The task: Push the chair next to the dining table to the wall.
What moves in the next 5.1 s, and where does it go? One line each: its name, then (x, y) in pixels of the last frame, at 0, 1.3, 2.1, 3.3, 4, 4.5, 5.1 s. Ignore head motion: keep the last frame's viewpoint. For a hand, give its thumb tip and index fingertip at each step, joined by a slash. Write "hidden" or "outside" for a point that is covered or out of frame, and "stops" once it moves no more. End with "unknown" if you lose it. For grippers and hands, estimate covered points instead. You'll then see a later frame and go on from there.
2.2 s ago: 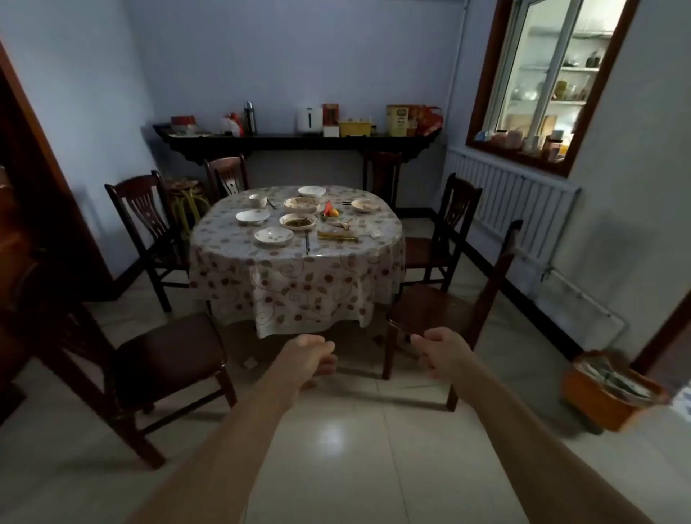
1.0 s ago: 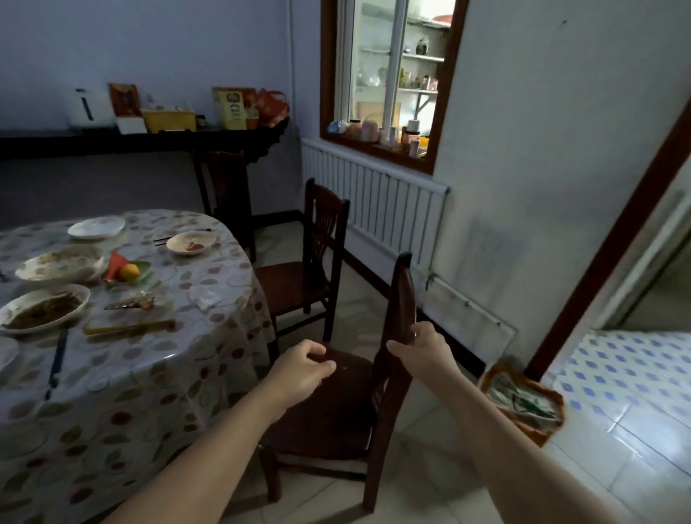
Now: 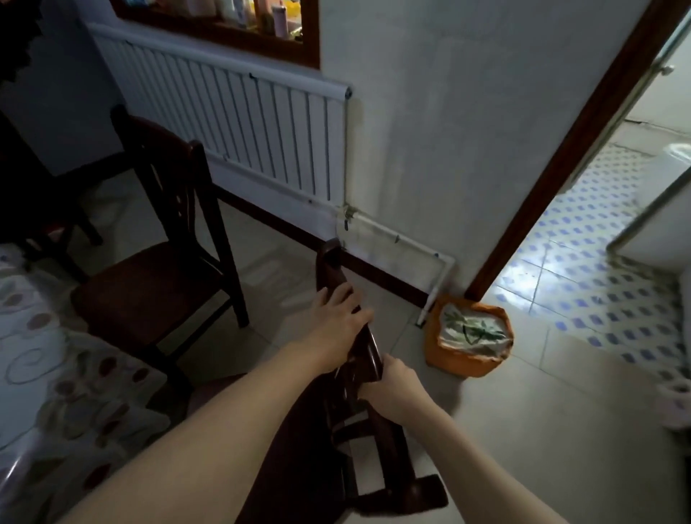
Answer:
dark wooden dining chair: (326, 432) (359, 283) (381, 227) (398, 225) (405, 179) stops
left hand: (350, 346)/(370, 313) (339, 177)/(347, 167) (377, 134)/(379, 127) (411, 123)/(418, 120) (356, 130)/(355, 108) (206, 134)/(208, 111) (139, 144)/(136, 116)
right hand: (361, 388)/(362, 377) (381, 209)/(371, 207) (420, 148)/(404, 143) (444, 145)/(442, 136) (375, 137)/(374, 122) (256, 150)/(262, 129) (173, 145)/(177, 124)

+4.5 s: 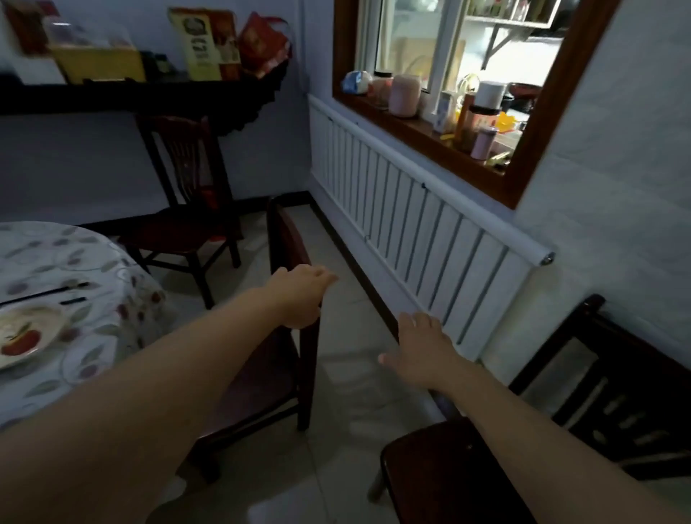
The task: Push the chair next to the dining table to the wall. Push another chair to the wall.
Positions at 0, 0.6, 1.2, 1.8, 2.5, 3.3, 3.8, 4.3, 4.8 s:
dark wooden dining chair: (275, 357) (275, 357) (279, 349) (284, 336) (367, 306) (399, 309) (401, 312) (395, 304) (395, 304)
left hand: (320, 306)/(339, 270) (252, 275)/(267, 240) (282, 241)/(305, 229) (299, 222)/(301, 226) (395, 202)/(397, 205) (437, 207)/(443, 208) (431, 210)/(453, 202) (376, 204)/(394, 191) (253, 185)/(260, 165)
right hand: (373, 353)/(398, 312) (284, 288)/(304, 258) (292, 260)/(304, 246) (296, 247)/(306, 237) (400, 224)/(407, 214) (456, 231)/(462, 222) (447, 240)/(469, 218) (402, 218)/(413, 208) (286, 196)/(296, 183)

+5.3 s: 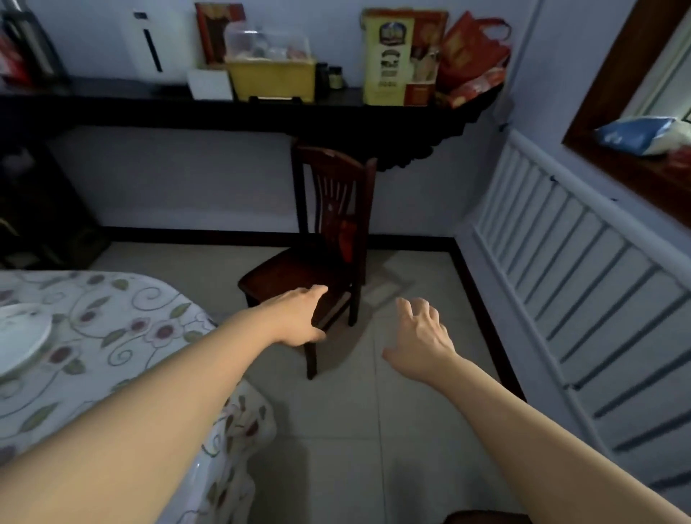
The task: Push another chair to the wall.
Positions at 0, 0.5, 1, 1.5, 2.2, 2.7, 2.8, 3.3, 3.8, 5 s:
dark wooden dining chair with chipped top rail: (315, 259) (315, 259) (315, 259) (320, 255) (317, 261) (334, 266) (344, 268) (412, 291) (490, 328) (519, 345)
left hand: (327, 334)/(327, 281) (334, 234)/(330, 198) (313, 184)/(307, 159) (323, 164)/(323, 141) (316, 150)/(320, 155) (339, 158)/(342, 162) (350, 160)/(355, 166) (448, 183)/(450, 190) (567, 224)/(568, 227) (616, 247)/(635, 243)
right hand: (384, 346)/(398, 304) (360, 233)/(371, 203) (330, 182)/(343, 153) (332, 161)/(343, 139) (333, 169)/(336, 161) (353, 180)/(357, 171) (363, 183)/(367, 174) (454, 210)/(462, 202) (577, 252)/(587, 245) (648, 279)/(663, 269)

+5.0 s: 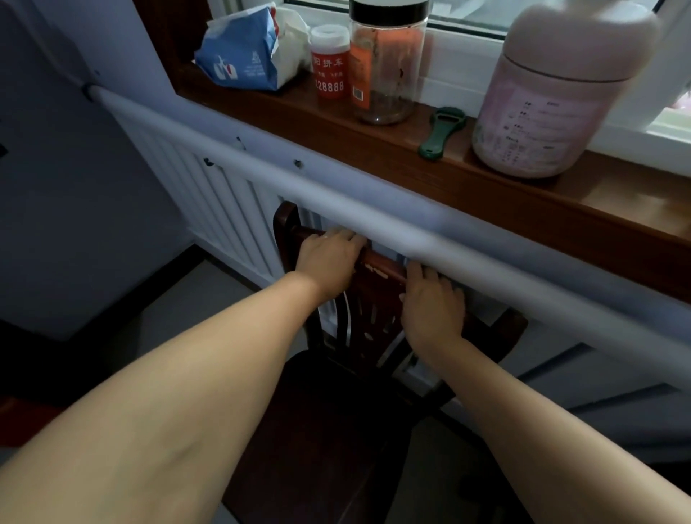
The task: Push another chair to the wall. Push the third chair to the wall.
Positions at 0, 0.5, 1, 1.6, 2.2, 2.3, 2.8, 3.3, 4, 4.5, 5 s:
left hand: (350, 257)/(363, 233) (258, 342)/(247, 287) outside outside unknown
right hand: (411, 288)/(413, 259) (307, 368)/(305, 293) outside outside outside outside unknown

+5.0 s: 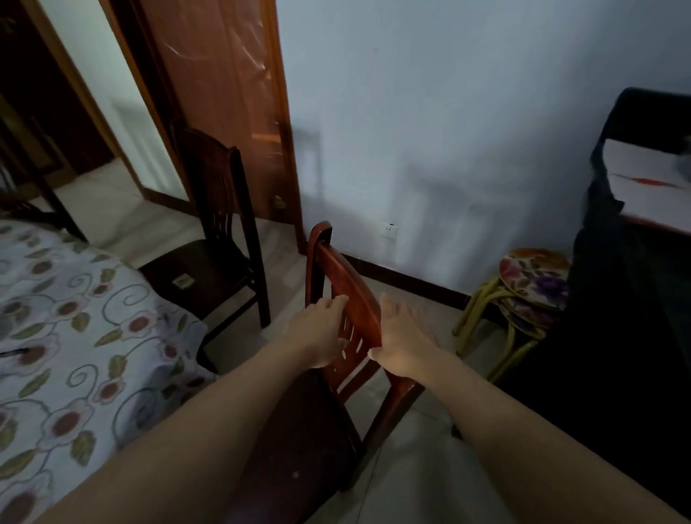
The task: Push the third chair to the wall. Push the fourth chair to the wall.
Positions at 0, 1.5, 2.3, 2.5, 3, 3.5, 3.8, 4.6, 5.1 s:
reddish wooden dining chair: (318, 405) (345, 320) (416, 261) (428, 257) (437, 259) (437, 264) (437, 266) (462, 248) (462, 248)
left hand: (347, 339)/(346, 288) (346, 213)/(357, 201) (441, 155)/(446, 146) (450, 150)/(453, 144) (467, 149)/(471, 142) (467, 144)/(478, 136) (463, 151)/(477, 134) (402, 136)/(403, 118) (280, 131)/(276, 109)
right hand: (366, 349)/(378, 294) (364, 228)/(358, 209) (468, 160)/(458, 160) (478, 154)/(470, 155) (490, 151)/(487, 147) (495, 151)/(495, 148) (493, 158)/(496, 149) (416, 154)/(414, 129) (297, 143)/(297, 116)

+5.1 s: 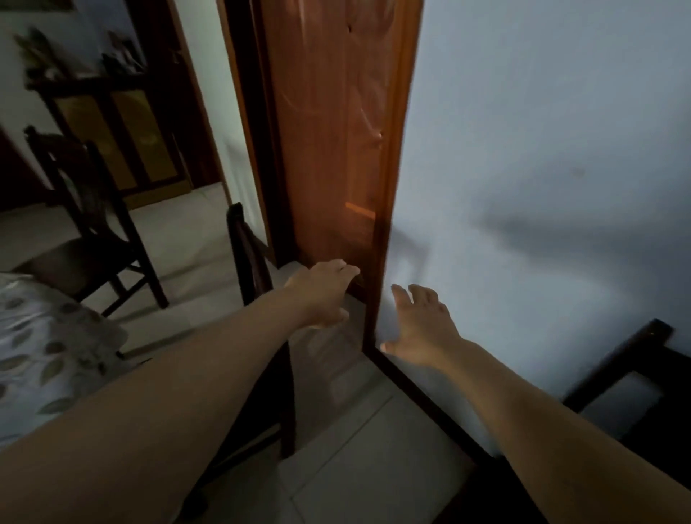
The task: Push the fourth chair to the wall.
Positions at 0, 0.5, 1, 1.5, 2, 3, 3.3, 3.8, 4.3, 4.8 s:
dark wooden dining chair with sticker on seat: (259, 373) (259, 373) (244, 351) (252, 351) (293, 358) (415, 345) (417, 338) (416, 340) (404, 337) (404, 337)
left hand: (350, 311)/(358, 261) (232, 289)/(247, 249) (240, 260)/(262, 231) (254, 249)/(263, 249) (304, 249)/(307, 254) (449, 236)/(456, 238) (449, 228)/(454, 231) (434, 249)/(456, 223) (363, 257)/(368, 230) (213, 276)/(210, 246)
right hand: (376, 341)/(392, 281) (258, 300)/(275, 254) (254, 280)/(268, 253) (254, 274)/(265, 262) (305, 289)/(315, 272) (484, 268)/(486, 254) (483, 258)/(487, 249) (474, 270)/(485, 247) (417, 272)/(415, 237) (271, 287)/(270, 248)

